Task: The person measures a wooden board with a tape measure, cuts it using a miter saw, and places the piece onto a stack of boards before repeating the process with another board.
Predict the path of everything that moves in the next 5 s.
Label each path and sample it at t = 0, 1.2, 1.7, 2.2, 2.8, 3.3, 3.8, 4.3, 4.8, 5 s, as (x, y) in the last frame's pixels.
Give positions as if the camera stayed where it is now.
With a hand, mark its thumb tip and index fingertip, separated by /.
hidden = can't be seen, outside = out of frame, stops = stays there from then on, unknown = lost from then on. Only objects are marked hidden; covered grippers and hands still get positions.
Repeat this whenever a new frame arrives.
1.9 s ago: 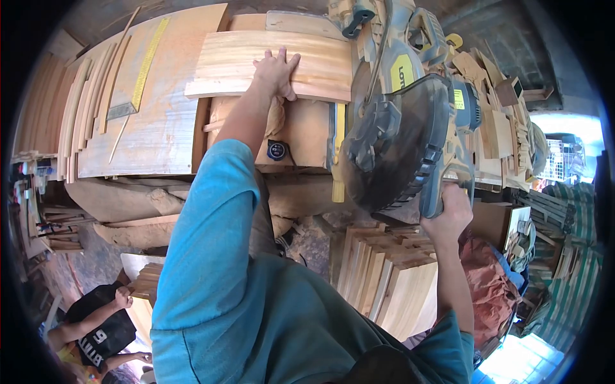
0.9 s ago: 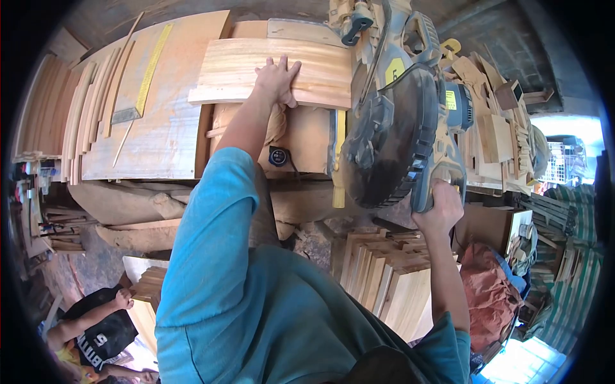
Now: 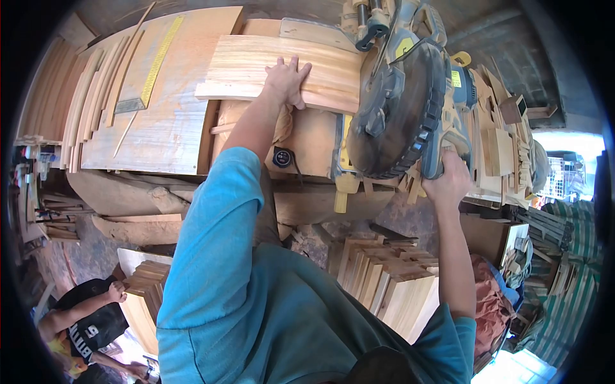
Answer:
light wooden board: (283, 72) (295, 72) (203, 129) (127, 204) (98, 327) hidden hidden hidden hidden hidden
light wooden board: hidden hidden hidden hidden (410, 308) (410, 308) (410, 308) (396, 311) (317, 188) (274, 140)
Lotus miter saw head: (402, 108) (409, 80) (427, 67) (450, 51) (410, 48) stops
thin wood offcut strips: hidden hidden hidden hidden (381, 91) (435, 136) (444, 134) stops
left hand: (296, 106)/(309, 63) (296, 102)/(280, 78) unknown
right hand: (429, 168)/(439, 157) (442, 115)/(449, 101) unknown

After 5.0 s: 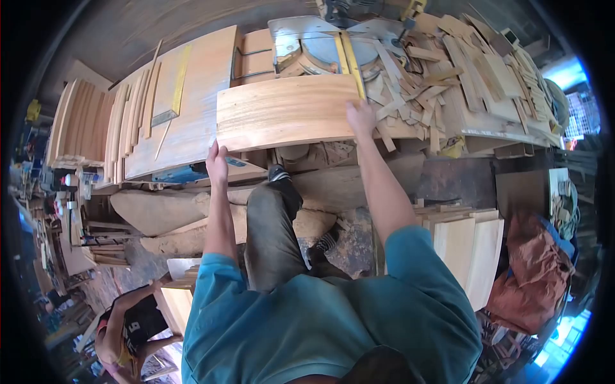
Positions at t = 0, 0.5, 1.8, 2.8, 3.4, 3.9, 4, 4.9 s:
light wooden board: (288, 111) (284, 106) (284, 106) (284, 106) (286, 102) (288, 105) (287, 103) (290, 62)
blue and black tape measure: hidden hidden (377, 110) (367, 121) hidden hidden hidden (309, 126)
left hand: (222, 147)/(219, 135) (253, 179)/(251, 174) (212, 130)/(211, 133) (214, 131)/(214, 136) (266, 144)/(252, 112) (244, 145)/(222, 125) (244, 142)/(223, 124) (249, 92)/(232, 79)
right hand: (347, 102)/(357, 99) (296, 156)/(301, 143) (375, 116)/(367, 102) (368, 128)/(362, 112) (303, 141)/(306, 133) (346, 130)/(365, 113) (341, 129)/(359, 110) (342, 79)/(358, 73)

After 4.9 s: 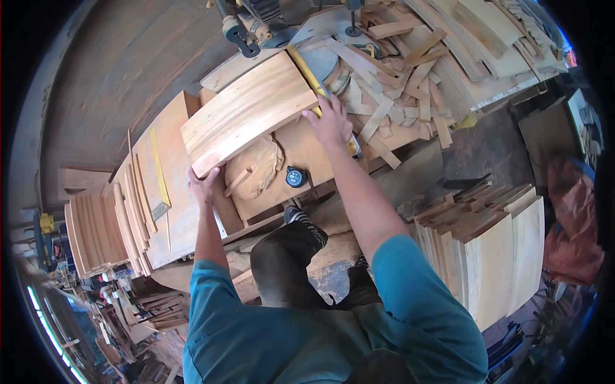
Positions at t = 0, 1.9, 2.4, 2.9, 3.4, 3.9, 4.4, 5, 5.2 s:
Lotus miter saw head: (264, 10) hidden outside (273, 29) (283, 62) (291, 77) (291, 114) (296, 116) (300, 117)

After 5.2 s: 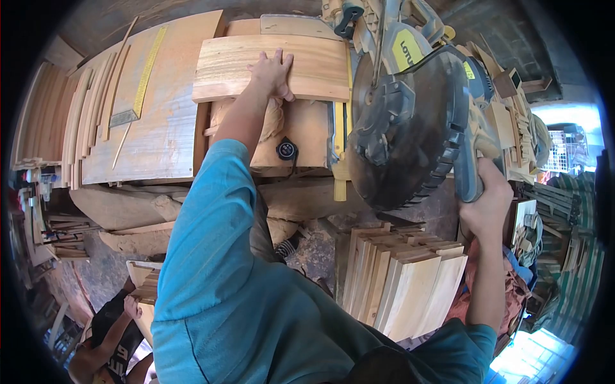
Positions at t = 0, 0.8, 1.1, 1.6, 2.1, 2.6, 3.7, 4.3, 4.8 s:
light wooden board: (272, 67) (270, 65) (270, 65) (270, 65) (270, 65) (269, 64) (273, 67) (145, 197) (135, 262)
Lotus miter saw head: (409, 127) (400, 130) (397, 129) (394, 120) (390, 99) (387, 77) (405, 38) outside (451, 23)
left hand: (288, 100)/(291, 54) (287, 99)/(290, 53) (287, 99)/(290, 53) (287, 100)/(290, 54) (287, 99)/(290, 53) (287, 98)/(290, 53) (252, 84)/(254, 86) (137, 246)/(139, 233) (142, 297)/(142, 290)
right hand: (460, 182)/(473, 170) (431, 186)/(444, 177) (424, 189)/(435, 178) (420, 178)/(433, 171) (424, 152)/(433, 143) (421, 124)/(432, 113) (486, 30)/(498, 13) unknown

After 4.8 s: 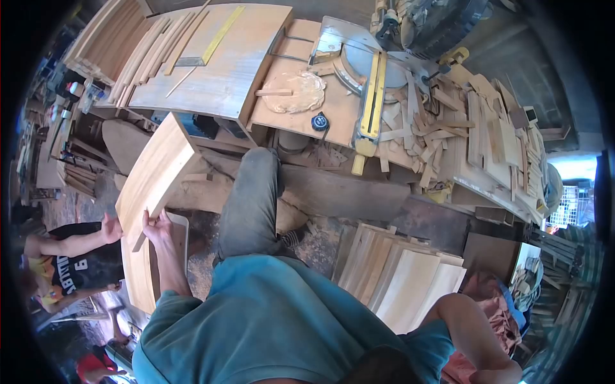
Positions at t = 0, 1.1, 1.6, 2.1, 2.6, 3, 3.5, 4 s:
light wooden board with pale edge: hidden (414, 300) (395, 291) (397, 293) (364, 215) (321, 97) (323, 68) (329, 62)
left hand: (145, 212)/(147, 207) (166, 241)/(171, 239) (313, 190)/(311, 178) (405, 256)/(408, 242) (330, 173)/(332, 165) (265, 101)/(258, 88) (268, 77)/(254, 62) (275, 71)/(257, 56)
right hand: outside (460, 325)/(464, 318) (382, 343)/(382, 344) (373, 342)/(376, 338) (384, 277)/(392, 274) (369, 122)/(381, 120) (365, 98)/(379, 88) (367, 96)/(380, 92)

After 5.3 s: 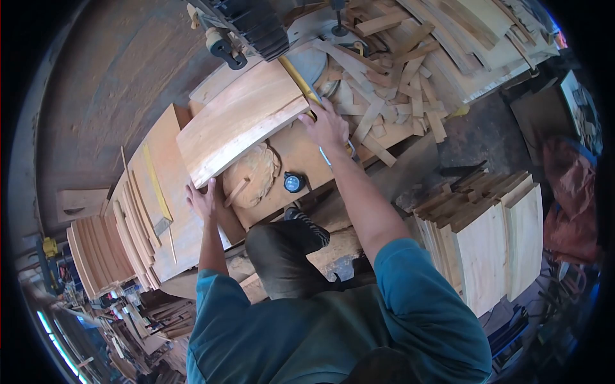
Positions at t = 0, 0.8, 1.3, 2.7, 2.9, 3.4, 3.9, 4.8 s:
blue and black tape measure: (293, 182) (293, 182) (289, 184) (325, 85) (323, 86) (320, 89) (289, 172) (291, 171)
left hand: (213, 180)/(190, 178) (212, 180)/(187, 180) (261, 190)/(259, 184) (192, 176)/(195, 180) (194, 176)/(196, 179) (193, 176)/(195, 179) (225, 197)/(216, 195) (213, 181)/(191, 179)
right hand: (301, 117)/(311, 100) (297, 118)/(307, 100) (286, 196)/(283, 173) (331, 89)/(318, 81) (327, 92)/(314, 82) (325, 94)/(312, 83) (290, 180)/(285, 161) (304, 118)/(313, 107)

